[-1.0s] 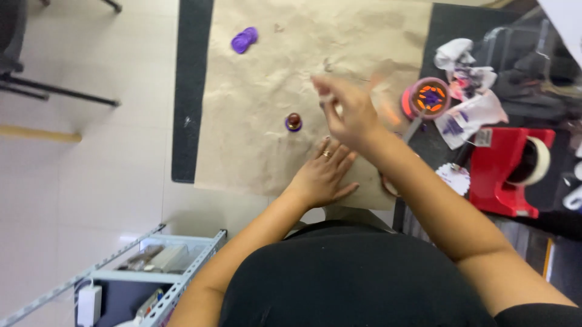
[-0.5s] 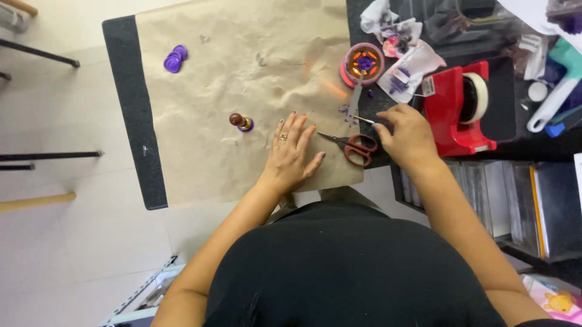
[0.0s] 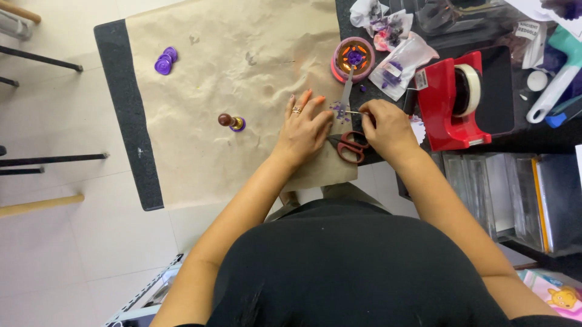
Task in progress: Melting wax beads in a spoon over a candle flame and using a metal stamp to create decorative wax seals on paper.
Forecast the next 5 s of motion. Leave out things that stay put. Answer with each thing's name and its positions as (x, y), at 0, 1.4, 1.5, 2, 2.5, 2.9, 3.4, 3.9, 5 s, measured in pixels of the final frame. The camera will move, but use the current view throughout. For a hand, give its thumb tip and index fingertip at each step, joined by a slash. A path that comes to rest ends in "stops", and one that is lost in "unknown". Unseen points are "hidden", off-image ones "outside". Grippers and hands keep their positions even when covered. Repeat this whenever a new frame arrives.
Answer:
thin stirring stick: (354, 113) (366, 50) (365, 53) (364, 54) (367, 57) (365, 52) stops
left hand: (332, 123)/(332, 115) (344, 100)/(352, 101) stops
right hand: (364, 114)/(361, 111) (379, 46)/(376, 47) (377, 49)/(375, 49) (374, 54)/(373, 52) (377, 55)/(376, 55) (377, 50)/(375, 50) (382, 49)/(378, 48) stops

